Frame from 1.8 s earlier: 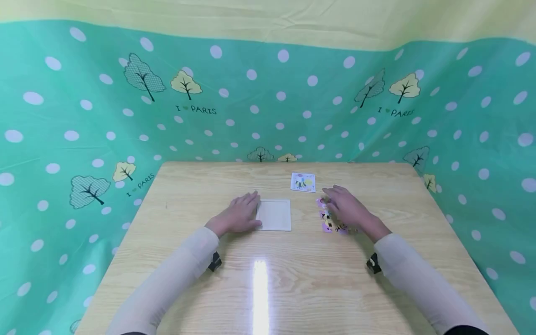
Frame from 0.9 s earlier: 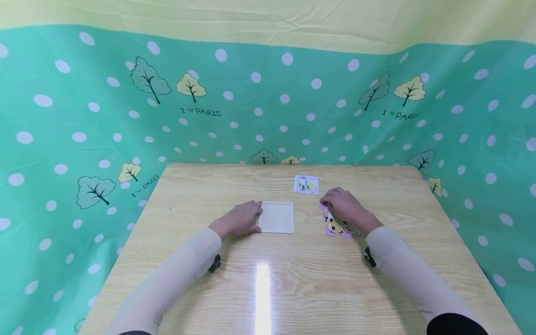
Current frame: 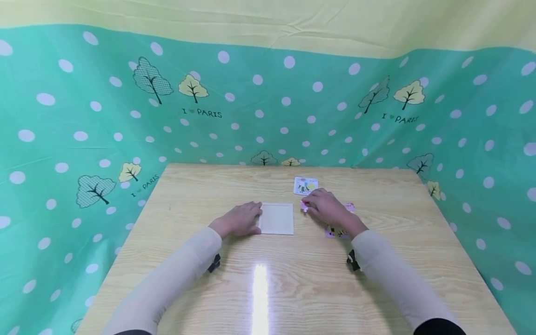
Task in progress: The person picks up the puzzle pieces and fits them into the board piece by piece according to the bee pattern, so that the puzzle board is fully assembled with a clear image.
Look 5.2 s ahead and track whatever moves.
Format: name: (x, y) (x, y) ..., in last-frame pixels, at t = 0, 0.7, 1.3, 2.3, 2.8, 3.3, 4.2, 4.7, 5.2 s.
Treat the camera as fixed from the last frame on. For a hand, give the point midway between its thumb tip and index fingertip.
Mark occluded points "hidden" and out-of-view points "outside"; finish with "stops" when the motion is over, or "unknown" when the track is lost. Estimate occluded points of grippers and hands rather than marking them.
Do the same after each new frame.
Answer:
pink corner puzzle piece: (305, 207) (276, 210) (266, 211) stops
right hand: (302, 206) (273, 209) (263, 210) (263, 208) (280, 202) (308, 204) (336, 209) (335, 208) (333, 205)

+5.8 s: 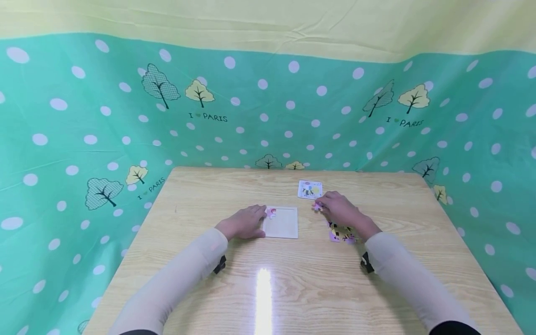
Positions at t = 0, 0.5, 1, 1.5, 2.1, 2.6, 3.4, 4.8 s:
pink edge puzzle piece with red patch: (317, 207) (298, 211) (286, 212) (280, 213) stops
right hand: (316, 207) (298, 210) (285, 211) (279, 213) (276, 213) (276, 213) (287, 209) (351, 211)

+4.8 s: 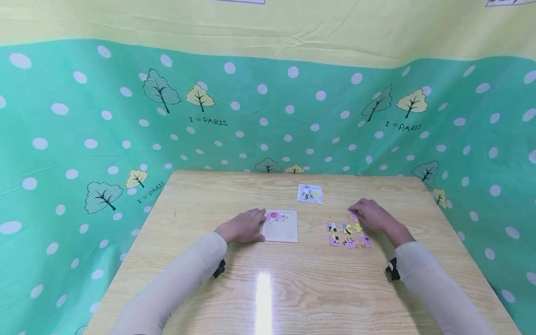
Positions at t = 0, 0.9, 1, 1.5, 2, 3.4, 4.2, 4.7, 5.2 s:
pink flower corner puzzle piece: (354, 215) (333, 213) (328, 213) (306, 216) (291, 217) stops
right hand: (351, 214) (331, 212) (326, 212) (303, 215) (287, 219) (285, 220) (311, 221) (327, 226) (329, 229)

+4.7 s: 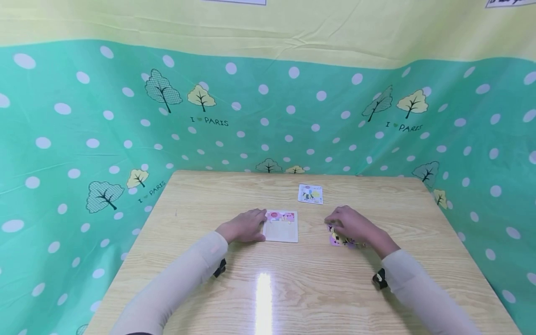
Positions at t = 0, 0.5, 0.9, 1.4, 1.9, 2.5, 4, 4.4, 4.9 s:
puzzle piece with bee tail: (332, 228) (333, 228) (329, 226) (309, 223) (288, 224) (274, 226) stops
right hand: (327, 226) (329, 229) (327, 228) (305, 225) (283, 225) (269, 226) (274, 223) (294, 222) (325, 221)

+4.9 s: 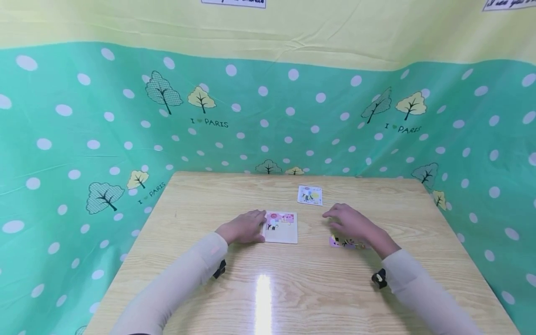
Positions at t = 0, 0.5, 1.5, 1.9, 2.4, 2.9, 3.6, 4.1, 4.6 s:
puzzle piece with bee stripes and blue wing: (347, 229) (347, 228) (345, 227) (331, 224) (312, 222) (297, 224) (282, 227) stops
right hand: (325, 222) (345, 230) (343, 229) (329, 226) (310, 223) (293, 226) (279, 227) stops

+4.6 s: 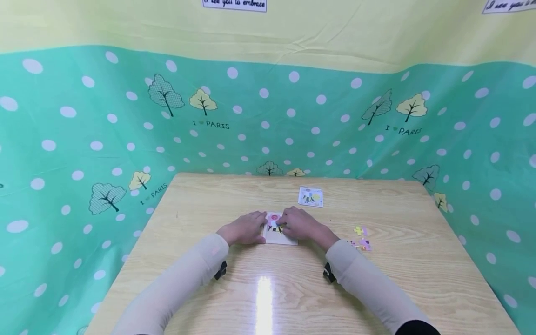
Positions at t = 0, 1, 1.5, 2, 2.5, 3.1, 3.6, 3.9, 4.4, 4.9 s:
puzzle piece with yellow bee face: (360, 231) hidden hidden (360, 230) (359, 230) (332, 226) (308, 226) (298, 227) (289, 228) (288, 228)
right hand: (277, 228) (319, 222) (349, 224) (359, 231) (358, 232) (331, 227) (307, 227) (297, 228) (288, 229) (286, 230)

